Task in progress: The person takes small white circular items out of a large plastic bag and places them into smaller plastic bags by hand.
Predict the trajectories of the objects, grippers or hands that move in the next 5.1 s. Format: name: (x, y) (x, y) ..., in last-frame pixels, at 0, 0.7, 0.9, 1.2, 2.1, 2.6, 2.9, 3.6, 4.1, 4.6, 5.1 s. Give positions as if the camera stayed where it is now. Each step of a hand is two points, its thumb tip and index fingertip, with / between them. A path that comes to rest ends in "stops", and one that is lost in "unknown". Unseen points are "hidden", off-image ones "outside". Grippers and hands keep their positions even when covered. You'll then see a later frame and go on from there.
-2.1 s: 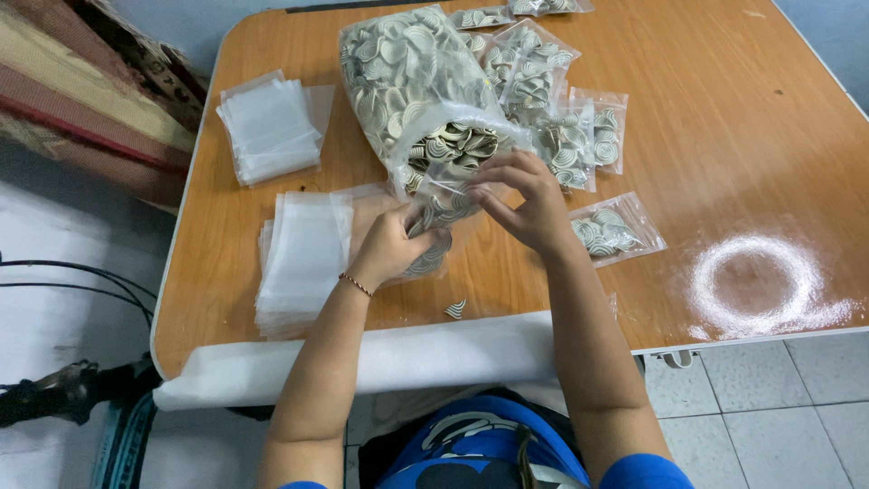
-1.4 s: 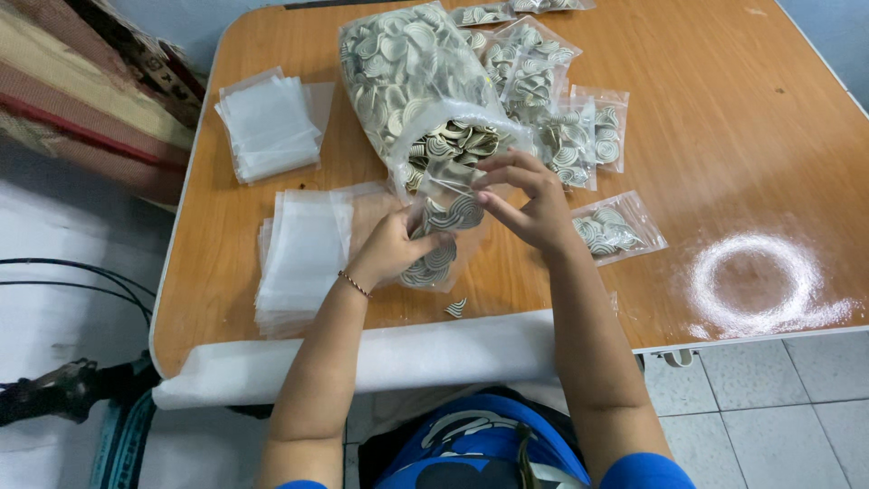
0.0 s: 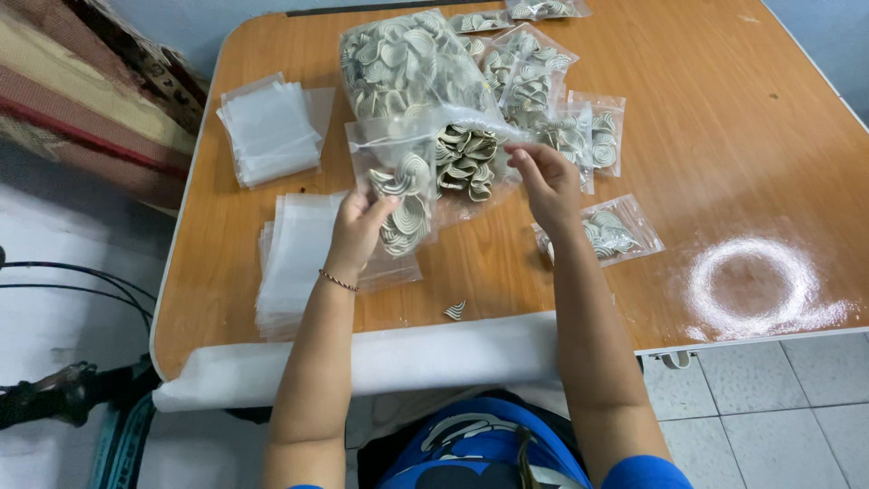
small clear zip bag of striped chips: (395, 186) (358, 160) (357, 159) (357, 161) (363, 171) (379, 177) (395, 187) (421, 194) (431, 198) (433, 201) (432, 206)
left hand: (402, 196)/(403, 184) (367, 174)/(355, 156) (363, 172)/(349, 153) (364, 177)/(352, 159) (370, 185)/(366, 167) (383, 192)/(382, 176) (392, 196)/(388, 174) (422, 211)/(412, 188) (431, 218)/(423, 195) (431, 222)/(427, 197) (432, 225)/(430, 196)
right hand: (516, 152)/(507, 148) (474, 189)/(469, 185) (457, 205)/(451, 192) (461, 198)/(455, 182) (488, 173)/(477, 163) (497, 167)/(498, 162) (498, 171)/(496, 168) (501, 161)/(493, 158) (491, 164)/(496, 148) (467, 177)/(478, 167) (466, 180)/(467, 175)

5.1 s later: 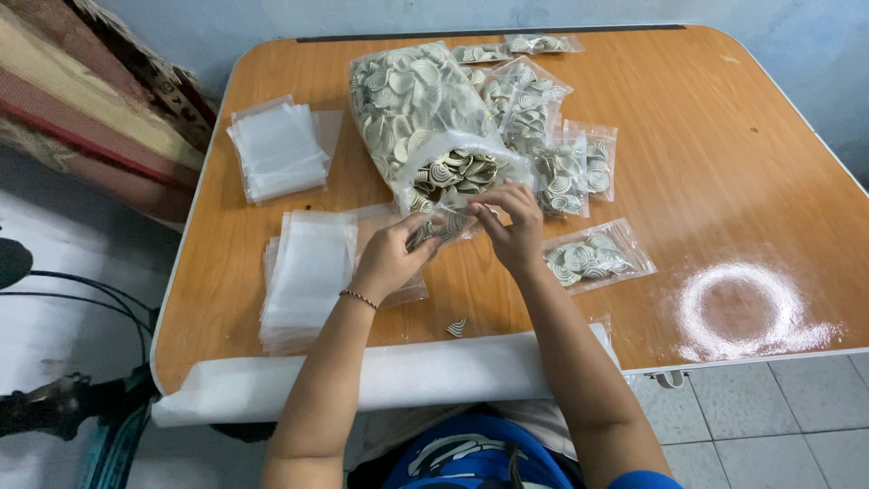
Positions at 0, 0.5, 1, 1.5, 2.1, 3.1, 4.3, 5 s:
small clear zip bag of striped chips: (437, 227) (436, 226) (435, 226) (434, 224) (383, 201) stops
left hand: (438, 245)/(436, 217) (443, 246)/(438, 219) (444, 242)/(437, 217) (438, 238)/(435, 216) (390, 205)/(380, 193) (383, 195)/(374, 184) stops
right hand: (470, 203)/(471, 198) (469, 207)/(473, 205) (477, 204)/(473, 201) (465, 211)/(460, 205) (634, 182)/(693, 176) (496, 204)/(495, 191) (459, 231)/(448, 218) (479, 206)/(466, 193)

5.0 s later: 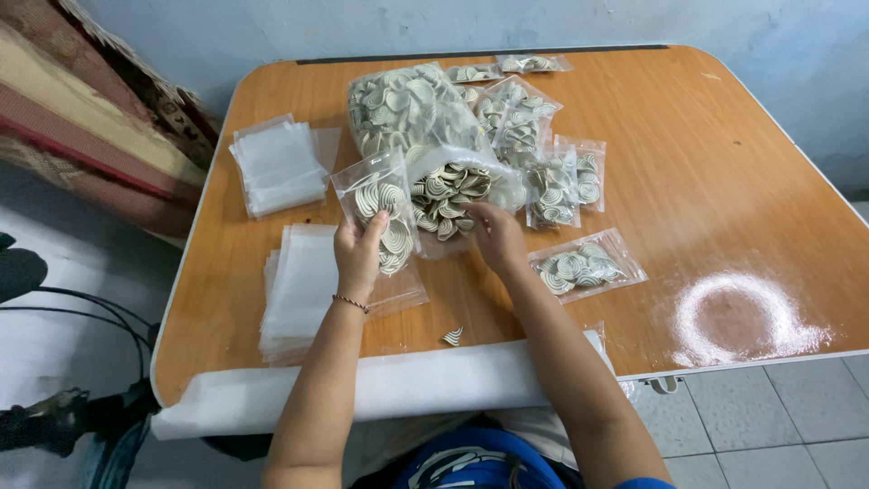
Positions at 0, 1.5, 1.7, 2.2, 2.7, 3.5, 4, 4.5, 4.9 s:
small clear zip bag of striped chips: (380, 211) (384, 211) (383, 211) (386, 213) (396, 213) (416, 237) (423, 242) (428, 245) (423, 239)
left hand: (385, 210)/(374, 201) (389, 212)/(378, 201) (389, 212)/(378, 200) (390, 214)/(380, 203) (398, 214)/(393, 204) (412, 225)/(409, 212) (417, 221)/(415, 207) (441, 244)/(424, 216) (428, 231)/(416, 218)
right hand: (474, 218)/(461, 206) (459, 219)/(453, 215) (457, 196)/(456, 188) (434, 182)/(434, 189) (428, 196)/(436, 176) (483, 192)/(477, 177) (468, 176)/(457, 168) (444, 200)/(443, 192) (442, 202)/(446, 171)

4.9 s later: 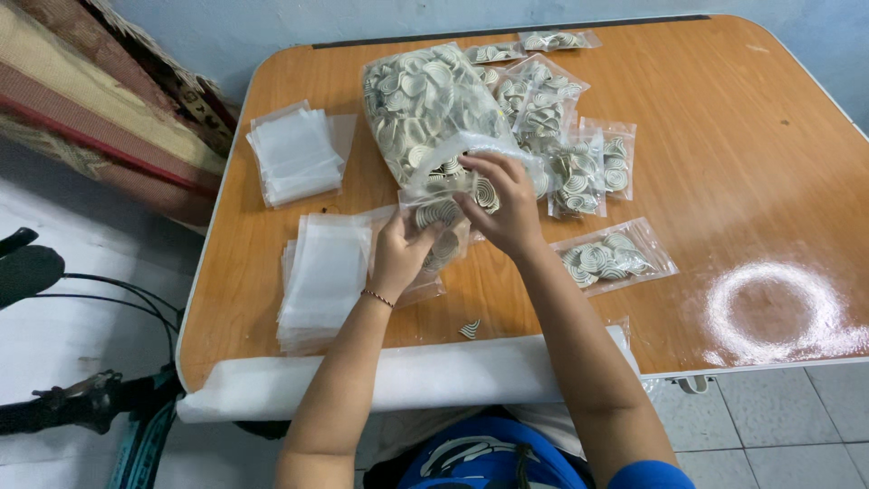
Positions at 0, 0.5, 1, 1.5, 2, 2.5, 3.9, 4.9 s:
left hand: (442, 222)/(431, 209) (429, 206)/(426, 206) (425, 217)/(421, 212) (430, 215)/(428, 209) (431, 217)/(429, 213) (431, 217)/(429, 210) (433, 222)/(429, 218) (424, 219)/(431, 214)
right hand: (456, 193)/(461, 160) (448, 204)/(456, 182) (436, 219)/(441, 175) (443, 216)/(446, 205) (439, 213)/(441, 208) (439, 217)/(442, 208) (434, 224)/(437, 219) (432, 230)/(435, 218)

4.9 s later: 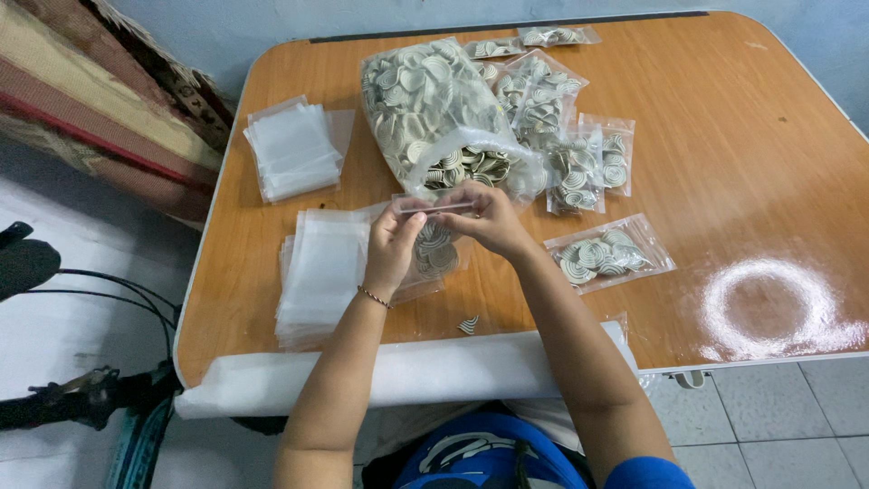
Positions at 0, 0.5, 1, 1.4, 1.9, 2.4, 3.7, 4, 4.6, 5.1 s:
small clear zip bag of striped chips: (433, 239) (425, 213) (555, 99) (581, 147) (555, 158) stops
empty clear zip bag: hidden (410, 253) (410, 253) (410, 253) (416, 254) (424, 243) (418, 234) (437, 242) (447, 236) (451, 233)
sealed clear packet of striped chips: (608, 254) (608, 254) (608, 254) (608, 254) (608, 254) (608, 254) (670, 254) stops
left hand: (423, 213)/(429, 209) (392, 196)/(397, 186) (410, 200)/(407, 183) (437, 251)/(427, 245) (445, 316)/(432, 247) (447, 248)/(452, 253) (432, 238)/(436, 240) (421, 216)/(432, 217) (443, 234)/(455, 215) (454, 237)/(452, 222)
right hand: (431, 225)/(434, 213) (456, 259)/(456, 235) (556, 147)/(563, 136) (590, 169)/(607, 155) (556, 163)/(578, 140) (535, 168)/(544, 153) (571, 210)/(580, 216) (545, 211)/(542, 222) (461, 238)/(447, 215) (447, 251)/(441, 245)

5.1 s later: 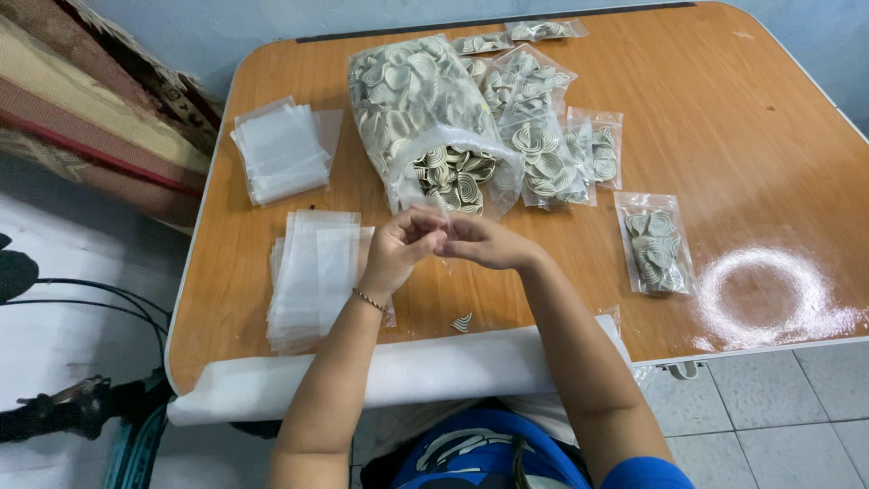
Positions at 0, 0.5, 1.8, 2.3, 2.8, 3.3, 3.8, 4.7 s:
empty clear zip bag: (437, 231) (433, 216) (463, 207) (463, 209) (463, 210) (453, 200) (456, 207) (447, 201)
left hand: (443, 234)/(441, 220) (440, 238)/(434, 219) (388, 203)/(400, 191) (402, 220)/(408, 208) (394, 212)/(402, 206) (392, 198)/(395, 191) (394, 215)/(400, 209) (392, 201)/(390, 198)
right hand: (437, 249)/(430, 243) (435, 230)/(434, 221) (498, 203)/(488, 187) (498, 205)/(489, 192) (493, 205)/(484, 190) (492, 201)/(493, 188) (488, 205)/(489, 195) (485, 208)/(495, 203)

